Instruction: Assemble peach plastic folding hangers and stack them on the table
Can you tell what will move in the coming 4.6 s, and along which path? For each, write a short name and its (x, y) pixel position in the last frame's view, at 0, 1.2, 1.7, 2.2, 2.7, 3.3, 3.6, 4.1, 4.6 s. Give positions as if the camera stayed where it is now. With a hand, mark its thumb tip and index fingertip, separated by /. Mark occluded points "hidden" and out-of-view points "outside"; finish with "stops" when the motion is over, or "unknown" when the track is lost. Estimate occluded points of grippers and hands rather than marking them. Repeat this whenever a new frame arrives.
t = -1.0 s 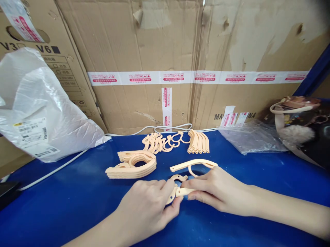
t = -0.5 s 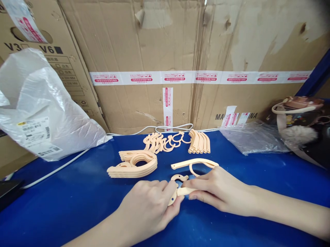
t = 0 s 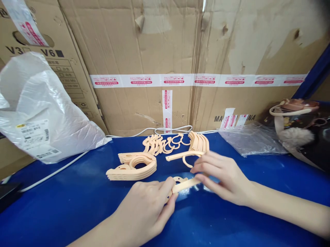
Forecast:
peach folding hanger: (192, 172) (202, 182) (205, 178) (204, 182) (197, 191) (201, 204) (197, 218) (193, 218) (181, 198)
peach hanger clip piece: (169, 195) (147, 184) (176, 176) (189, 188) hidden hidden hidden hidden hidden
peach hanger clip piece: (177, 179) (177, 179) (177, 179) (177, 179) (177, 179) (177, 179) (180, 172) (206, 161) (210, 190)
left hand: (173, 193)/(174, 197) (172, 213)/(174, 214) (163, 192)/(182, 192) (180, 209)/(188, 208) (183, 211)/(196, 208) (180, 218)/(201, 213) (170, 205)/(187, 221) (180, 202)/(176, 194) (180, 179)/(179, 181)
right hand: (197, 176)/(191, 176) (197, 163)/(189, 163) (200, 154)/(195, 157) (199, 161)/(190, 161) (194, 180)/(183, 169) (186, 182)/(178, 177) (190, 169)/(192, 170) (197, 148)/(189, 149) (208, 203)/(203, 200)

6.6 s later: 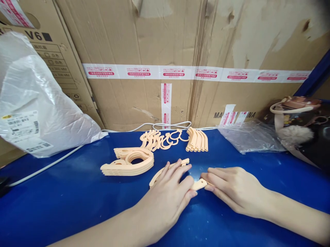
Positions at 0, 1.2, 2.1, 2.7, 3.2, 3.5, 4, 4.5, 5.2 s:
peach folding hanger: (178, 180) (178, 181) (183, 192) (186, 196) (198, 199) (203, 206) (199, 195) (193, 177) (189, 171)
peach hanger clip piece: (209, 183) (211, 185) (199, 180) (205, 200) (205, 177) (203, 182) hidden hidden hidden
left hand: (193, 191)/(194, 191) (195, 193)/(193, 195) (181, 181)/(189, 172) (188, 184)/(189, 171) (173, 179)/(190, 172) (180, 189)/(195, 174) (195, 219)/(193, 175) (194, 201)/(190, 159) (181, 188)/(186, 152)
right hand: (208, 186)/(203, 184) (207, 189)/(213, 196) (219, 191)/(208, 200) (222, 214)/(199, 208) (211, 178)/(206, 190) (209, 180)/(204, 186) (206, 188)/(198, 180) (210, 173)/(217, 182) (217, 161)/(209, 177)

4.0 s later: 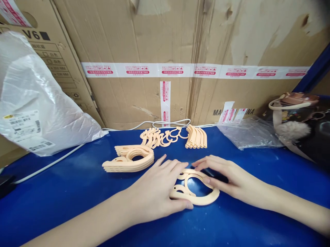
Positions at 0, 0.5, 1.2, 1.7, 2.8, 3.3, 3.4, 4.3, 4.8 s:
peach folding hanger: (197, 188) (192, 172) (187, 165) (131, 148) (132, 151) (130, 154) stops
left hand: (193, 210)/(191, 170) (192, 193)/(188, 154) (179, 181)/(185, 148) (129, 154)/(133, 136) (130, 164)/(135, 145) (115, 152)/(120, 143) (116, 151)/(121, 145) (122, 149)/(123, 145) (121, 150)/(126, 144)
right hand: (203, 181)/(196, 174) (208, 167)/(214, 175) (214, 155)/(207, 171) (206, 199)/(188, 172) stops

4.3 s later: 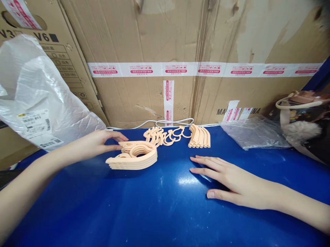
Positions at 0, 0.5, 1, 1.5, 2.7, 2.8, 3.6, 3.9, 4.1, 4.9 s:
curved peach hanger arm: (207, 135) (207, 135) (207, 135) (207, 135) (207, 135) (207, 135) (207, 135) (207, 135) (207, 135) (230, 145)
curved peach hanger arm: (204, 135) (204, 135) (204, 135) (204, 135) (204, 135) (204, 135) (204, 135) (204, 135) (204, 135) (227, 146)
left hand: (126, 147)/(128, 143) (126, 148)/(130, 142) (126, 151)/(129, 141) (127, 151)/(131, 143) (113, 163)/(115, 163) (114, 160)/(114, 165) unknown

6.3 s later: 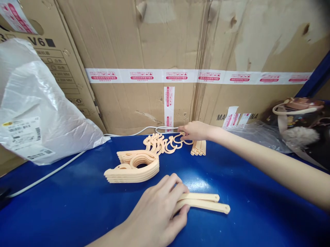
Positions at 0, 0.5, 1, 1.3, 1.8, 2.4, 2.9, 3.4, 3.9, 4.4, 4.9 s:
curved peach hanger arm: (196, 204) (190, 200) (190, 201) (190, 201) (191, 202) (199, 215) stops
curved peach hanger arm: (191, 196) (187, 194) (188, 194) (188, 194) (188, 195) (195, 207) stops
peach hanger hook: (186, 141) (183, 140) (180, 139) (179, 138) (188, 136) (202, 179) (203, 178) (203, 178) (205, 180) (212, 183) (213, 180)
peach hanger clip piece: (147, 143) (147, 143) (147, 143) (147, 143) (147, 143) (147, 143) (147, 143) (147, 142) (145, 125) (193, 179) (190, 177)
left hand: (181, 205)/(189, 201) (178, 207)/(189, 199) (179, 207)/(190, 201) (178, 208)/(190, 201) (180, 208)/(192, 202) (192, 226)/(201, 203) (149, 134)/(144, 137) (151, 141)/(142, 142) (153, 120)/(149, 123) (197, 168)/(198, 163) (188, 188)/(186, 183)

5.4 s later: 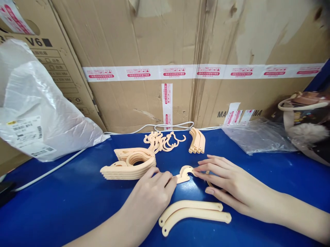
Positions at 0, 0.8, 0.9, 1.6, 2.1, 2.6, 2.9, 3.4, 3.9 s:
curved peach hanger arm: (193, 213) (193, 213) (193, 213) (193, 213) (193, 213) (193, 213) (193, 213) (203, 218) (185, 209)
peach hanger hook: (209, 180) (207, 178) (207, 178) (210, 183) (210, 185) (223, 167) (204, 166) (197, 163) (197, 162)
peach hanger clip piece: (181, 176) (183, 168) stops
left hand: (168, 180)/(175, 180) (166, 185)/(178, 172) (167, 185)/(179, 173) (167, 187)/(180, 174) (165, 185)/(180, 173) (167, 181)/(182, 171) (180, 214)/(173, 217) (181, 222)/(180, 222) (178, 191)/(171, 196)
right hand: (208, 191)/(193, 177) (205, 184)/(191, 167) (206, 184)/(191, 167) (217, 165)/(204, 165) (217, 170)/(214, 172) (210, 175)/(209, 177) (199, 178)/(203, 183) (193, 172)/(198, 184) (194, 170)/(197, 183)

